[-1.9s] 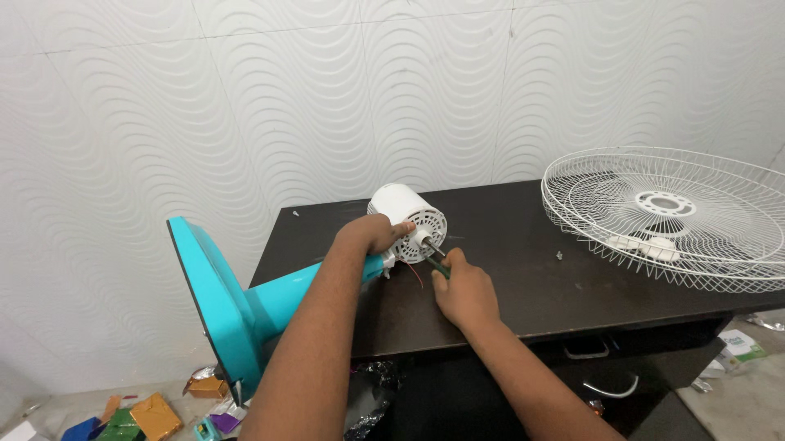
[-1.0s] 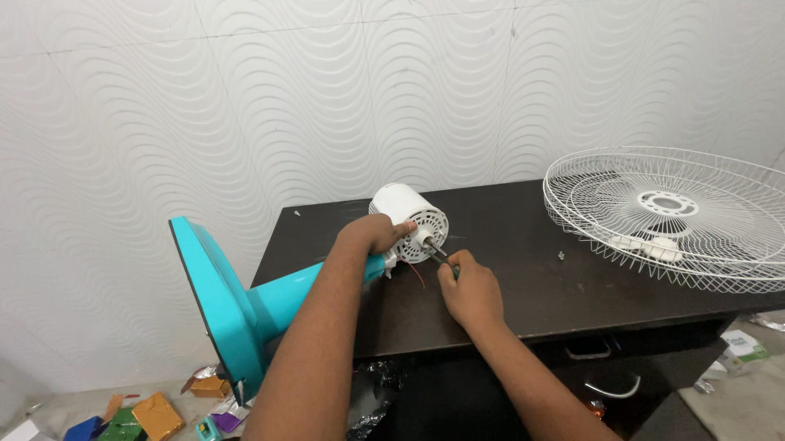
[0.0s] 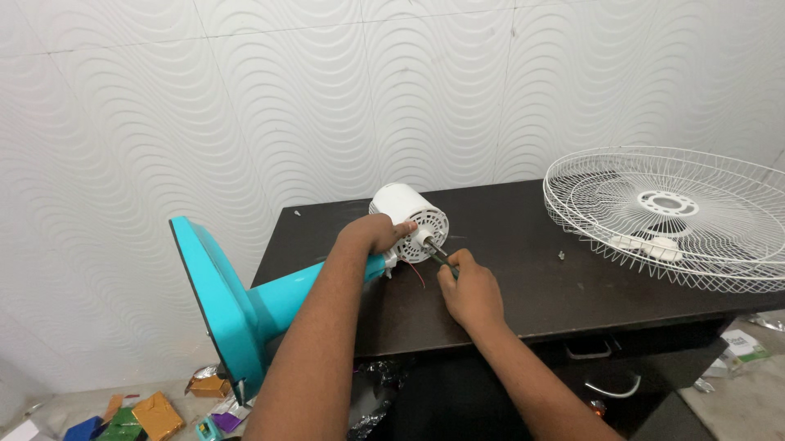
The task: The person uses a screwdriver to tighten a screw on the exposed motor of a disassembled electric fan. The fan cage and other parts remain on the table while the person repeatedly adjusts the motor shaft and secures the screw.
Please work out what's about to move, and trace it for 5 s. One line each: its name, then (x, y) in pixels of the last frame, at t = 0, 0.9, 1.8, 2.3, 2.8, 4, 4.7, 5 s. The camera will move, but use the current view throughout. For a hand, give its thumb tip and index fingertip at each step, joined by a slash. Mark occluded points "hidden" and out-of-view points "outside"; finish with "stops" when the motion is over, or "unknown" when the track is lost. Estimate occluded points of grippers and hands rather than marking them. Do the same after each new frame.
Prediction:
teal fan body with white motor: (298, 292) (297, 291) (297, 292) (288, 292) (285, 293) (301, 284) (361, 267) (362, 263)
green-handled screwdriver: (444, 262) (440, 257) (443, 260) (442, 262) (440, 264) (441, 263) (455, 253) (457, 224)
left hand: (415, 224)/(387, 240) (416, 224)/(389, 237) (414, 225)/(386, 241) (411, 223)/(380, 240) (410, 226)/(382, 241) (433, 253)/(436, 228) (439, 221)/(415, 176) (432, 214)/(406, 179)
right hand: (444, 269)/(451, 270) (441, 265)/(449, 266) (441, 264)/(446, 271) (437, 262)/(443, 268) (435, 265)/(445, 265) (436, 261)/(441, 262) (444, 249)/(449, 248) (444, 219)/(449, 222)

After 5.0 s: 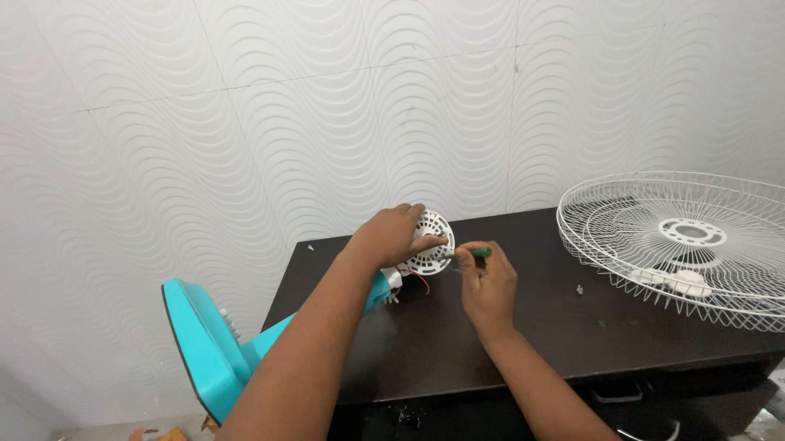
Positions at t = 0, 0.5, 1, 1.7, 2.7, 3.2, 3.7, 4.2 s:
teal fan body with white motor: (374, 292) (382, 287) (366, 327) (365, 320) stops
green-handled screwdriver: (469, 254) (474, 255) (483, 255) (463, 237) (456, 233) (450, 230) (453, 227) (447, 233)
left hand: (443, 242)/(417, 207) (444, 238)/(415, 217) (445, 266)/(427, 238) (425, 223)/(421, 240) (424, 222)/(418, 243) (424, 222)/(416, 243) (423, 220)/(420, 244) (421, 225)/(413, 253)
right hand: (455, 248)/(461, 251) (461, 250)/(465, 249) (469, 261)/(483, 239) (452, 241)/(462, 215) (442, 237)/(453, 214) (438, 232)/(449, 204) (439, 228)/(450, 199) (439, 238)/(433, 216)

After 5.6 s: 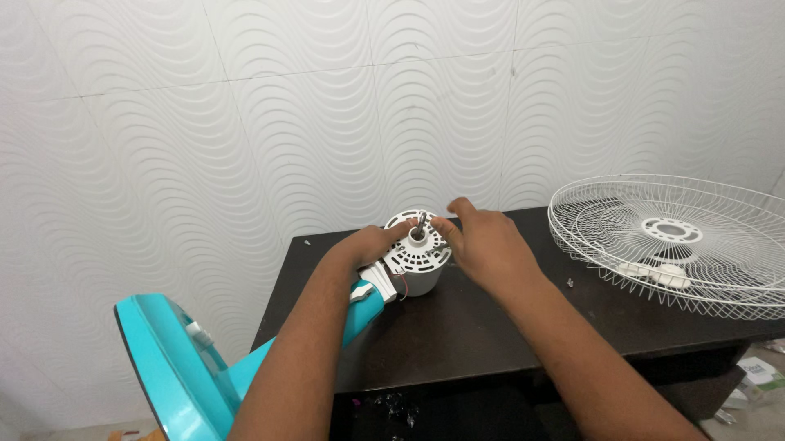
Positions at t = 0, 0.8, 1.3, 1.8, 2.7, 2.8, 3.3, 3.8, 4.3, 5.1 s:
teal fan body with white motor: (357, 317) (357, 317) (358, 319) (358, 319) (357, 321) (357, 320) (357, 320) (352, 265) (352, 266) (364, 315)
green-handled screwdriver: (443, 245) (439, 223) (415, 222) (411, 219) (407, 217) (409, 218) (403, 212) (407, 165) (407, 170) (416, 209)
left hand: (411, 222)/(400, 256) (412, 222)/(401, 257) (405, 222)/(407, 242) (400, 224)/(406, 239) (399, 222)/(407, 242) (397, 224)/(406, 244) (399, 225)/(406, 240) (400, 175)/(411, 193) (399, 174)/(409, 192) (405, 223)/(411, 240)
right hand: (436, 224)/(451, 212) (424, 232)/(441, 220) (403, 225)/(412, 202) (406, 223)/(404, 184) (395, 224)/(398, 183) (397, 217)/(402, 179) (387, 217)/(388, 174) (393, 158)/(401, 141) (406, 157)/(393, 139) (410, 210)/(413, 182)

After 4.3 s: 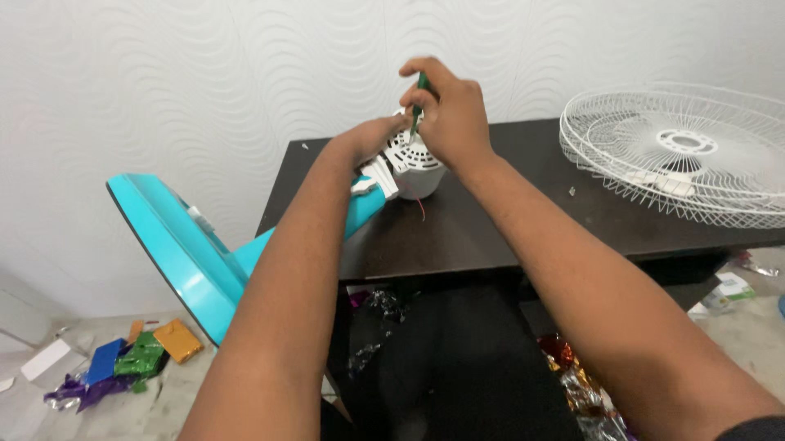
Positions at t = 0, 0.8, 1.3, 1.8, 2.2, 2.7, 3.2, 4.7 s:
teal fan body with white motor: (358, 211) (369, 259) stops
green-handled screwdriver: (418, 104) (427, 149) stops
left hand: (409, 115)/(418, 136) (413, 168)/(419, 186) (412, 168)/(419, 190) (410, 165)/(417, 192) (410, 165)/(420, 187) (410, 168)/(413, 187) (414, 166)/(422, 189) (411, 172)/(416, 196)
right hand: (419, 90)/(405, 69) (420, 149)/(425, 120) (418, 149)/(418, 124) stops

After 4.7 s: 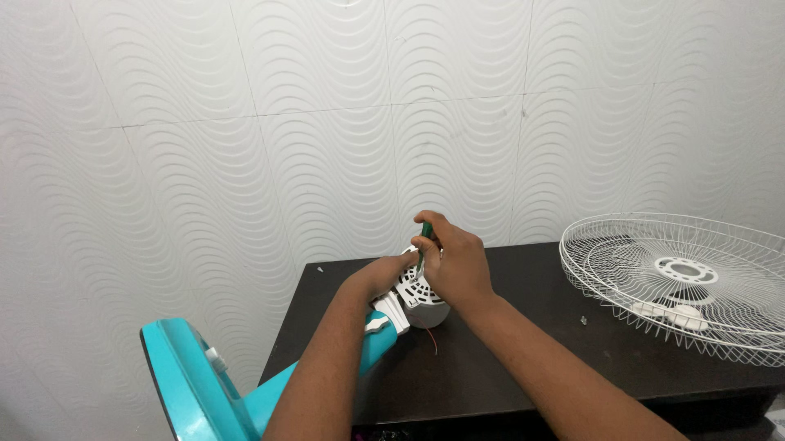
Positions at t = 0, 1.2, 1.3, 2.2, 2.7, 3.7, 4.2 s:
right hand: (417, 238)/(416, 218) (404, 246)/(391, 230) (408, 242)/(389, 229) (411, 235)/(403, 223) (404, 245)/(400, 217) (416, 228)/(425, 203) (420, 230)/(407, 224)

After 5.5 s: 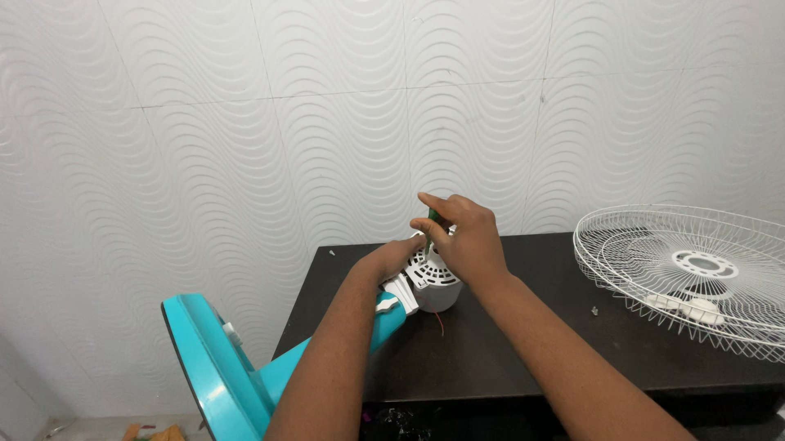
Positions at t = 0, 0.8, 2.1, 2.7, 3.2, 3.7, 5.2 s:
right hand: (414, 226)/(420, 195) (414, 225)/(411, 194) (436, 217)/(441, 195) (428, 221)/(418, 191) (423, 226)/(433, 190) (418, 228)/(425, 199) (411, 225)/(417, 198)

